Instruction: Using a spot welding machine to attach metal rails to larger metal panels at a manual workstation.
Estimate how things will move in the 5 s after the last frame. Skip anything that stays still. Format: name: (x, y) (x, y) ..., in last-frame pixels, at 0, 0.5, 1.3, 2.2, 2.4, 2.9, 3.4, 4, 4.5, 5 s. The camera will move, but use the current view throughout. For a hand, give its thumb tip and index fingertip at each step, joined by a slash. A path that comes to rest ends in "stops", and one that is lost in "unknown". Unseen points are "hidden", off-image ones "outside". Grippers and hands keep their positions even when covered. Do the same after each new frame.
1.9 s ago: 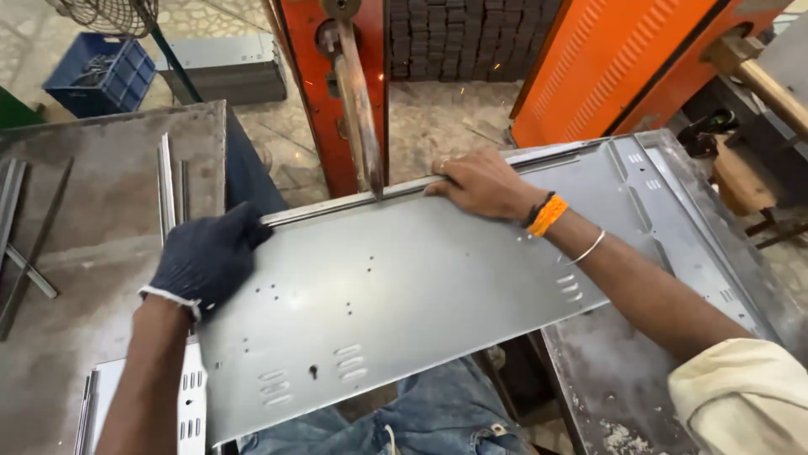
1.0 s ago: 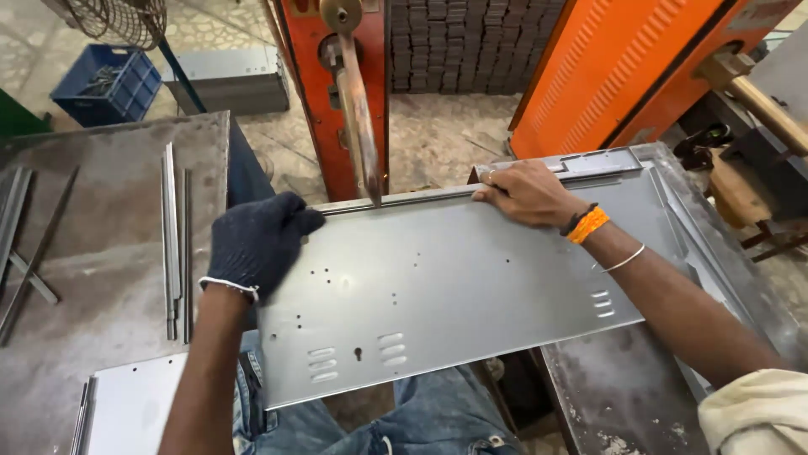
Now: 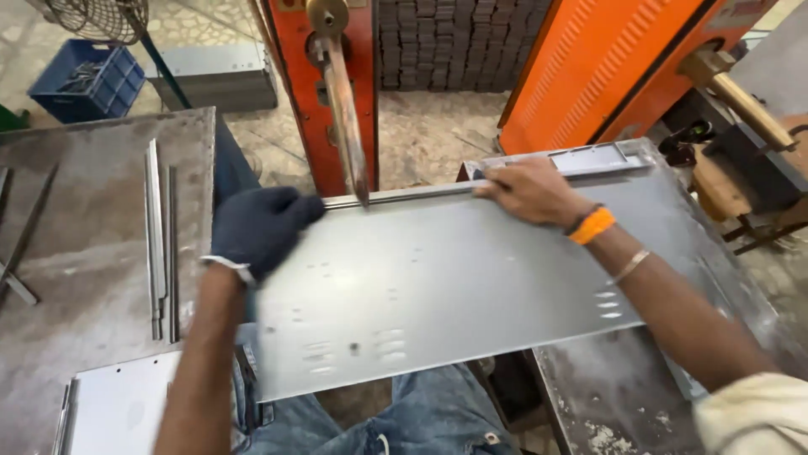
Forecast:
grey vented metal panel: (473, 278) (338, 300) (297, 326) (195, 332) (174, 340) (209, 420) (285, 444) (276, 452) outside outside
long metal spacer bar: (473, 187) (346, 198) (321, 220) (206, 229) (188, 238) (217, 316) (294, 342) (301, 341) (439, 278) (333, 306)
thin metal rail: (470, 193) (351, 204) (310, 222) (182, 224) (155, 231) (167, 361) (282, 398) (252, 415) (174, 446) outside
left hand: (322, 200)/(305, 216) (185, 249)/(157, 251) (350, 217)/(322, 224) (248, 235)/(217, 238) (243, 244)/(206, 251) (277, 310)/(239, 317) (342, 352)/(310, 343) (334, 349)/(307, 340) (279, 353)/(266, 356) outside
right hand: (478, 191)/(493, 187) (436, 185)/(445, 180) (403, 205)/(412, 199) (400, 200)/(395, 197) (387, 210)/(390, 204) (389, 275)/(378, 240) (392, 325)/(380, 294) (345, 335)/(353, 314) (470, 281)/(475, 273) (385, 306)/(391, 300)

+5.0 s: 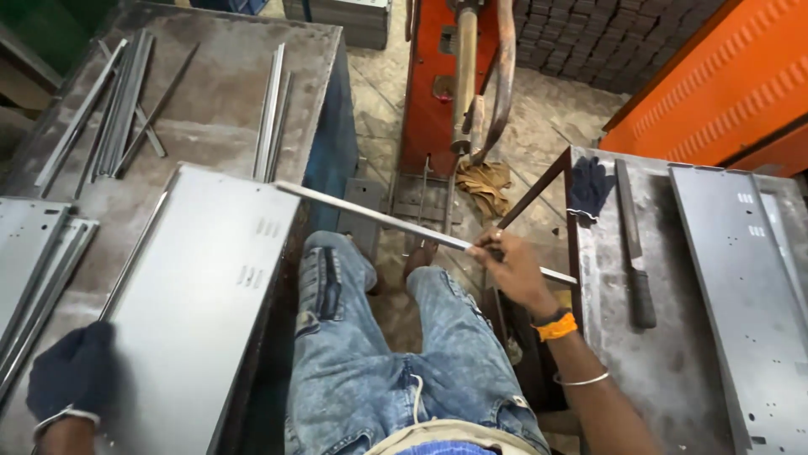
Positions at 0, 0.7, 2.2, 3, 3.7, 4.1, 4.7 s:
grey vented metal panel: (177, 329) (254, 260) (254, 260) (254, 260) (254, 260) hidden hidden
grey vented metal panel: (745, 310) (745, 310) outside (601, 273) (474, 174) (471, 174) (461, 163)
long metal spacer bar: (423, 233) (517, 293) outside outside (628, 152) (521, 111) (535, 94)
thin metal rail: (107, 310) (254, 231) (254, 231) (254, 231) (254, 231) hidden hidden
left hand: (102, 328)/(87, 336) (496, 270)/(505, 276) (621, 301)/(625, 305) (543, 304)/(557, 276) (522, 229)/(542, 199) (518, 231)/(535, 199) (316, 186)/(306, 182)
right hand: (472, 249)/(478, 247) (510, 307)/(524, 299) (807, 336)/outside outside (601, 160)/(618, 152) (516, 110)/(539, 90) (521, 94)/(539, 103)

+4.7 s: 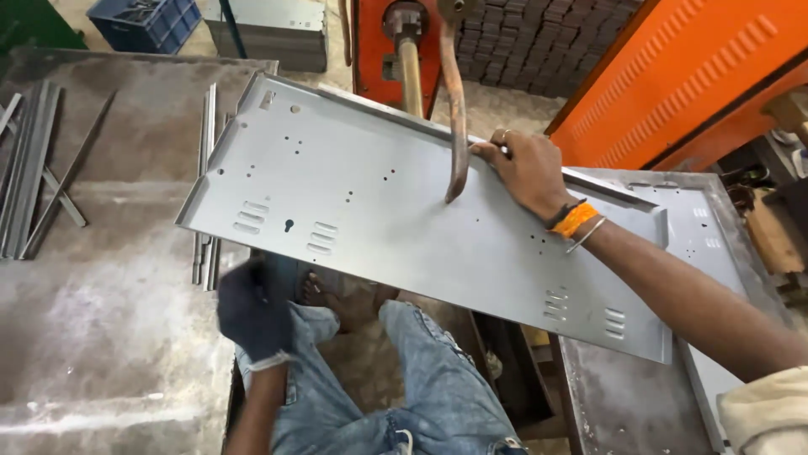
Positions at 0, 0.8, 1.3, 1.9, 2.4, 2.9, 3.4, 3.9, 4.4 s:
grey vented metal panel: (423, 221) (429, 220) (425, 224) (419, 238) (440, 237) (431, 233) stops
long metal spacer bar: (486, 145) (465, 142) (457, 141) (456, 149) (456, 147) (448, 142) (440, 145) (441, 144) (450, 145)
thin metal rail: (208, 164) (207, 244) (255, 232) (346, 210) (429, 158) (439, 151) (432, 152) (437, 154) (442, 154)
left hand: (270, 268)/(259, 264) (202, 334)/(195, 339) unknown
right hand: (473, 148)/(491, 152) (468, 146)/(482, 149) (464, 145)/(477, 143) (458, 141)/(473, 145) (459, 148)/(462, 142) (458, 147)/(458, 135) (441, 155)/(471, 149) (439, 155)/(482, 155) (442, 157)/(459, 144)

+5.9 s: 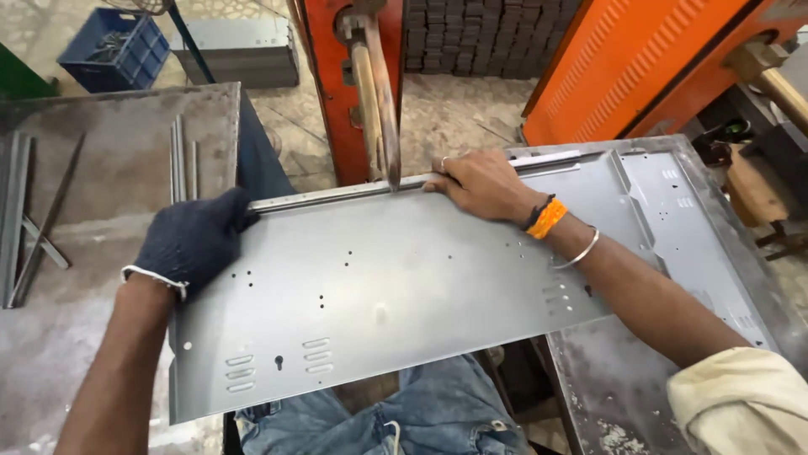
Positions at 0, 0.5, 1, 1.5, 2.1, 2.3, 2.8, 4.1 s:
grey vented metal panel: (404, 278) (479, 262) (481, 258) (547, 256) (537, 261) (468, 262) (351, 277) (245, 298)
long metal spacer bar: (410, 181) (491, 169) (486, 167) (531, 166) (527, 168) (477, 167) (365, 177) (242, 201)
thin metal rail: (410, 188) (486, 176) (482, 175) (528, 174) (524, 176) (473, 175) (365, 184) (242, 209)
left hand: (246, 223)/(242, 215) (328, 202)/(327, 192) (336, 194)/(323, 195) (364, 160)/(371, 162) (362, 155)/(370, 178) (332, 189)/(315, 195) (203, 208)/(177, 204) (324, 199)/(289, 209)
right hand: (430, 186)/(447, 179) (498, 178)/(520, 174) (498, 176)/(514, 170) (541, 176)/(573, 175) (537, 179)/(564, 173) (482, 176)/(502, 156) (456, 173)/(469, 172) (440, 182)/(436, 171)

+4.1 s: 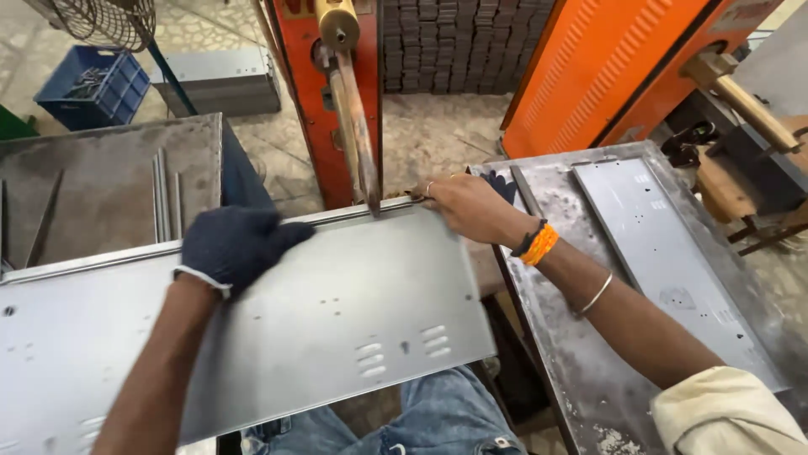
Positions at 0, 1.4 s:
grey vented metal panel: (234, 335) (343, 406)
long metal spacer bar: (227, 236) (311, 349)
thin metal rail: (227, 244) (310, 357)
left hand: (310, 228)/(275, 240) (388, 321)/(349, 335)
right hand: (424, 205)/(420, 193) (434, 318)/(430, 282)

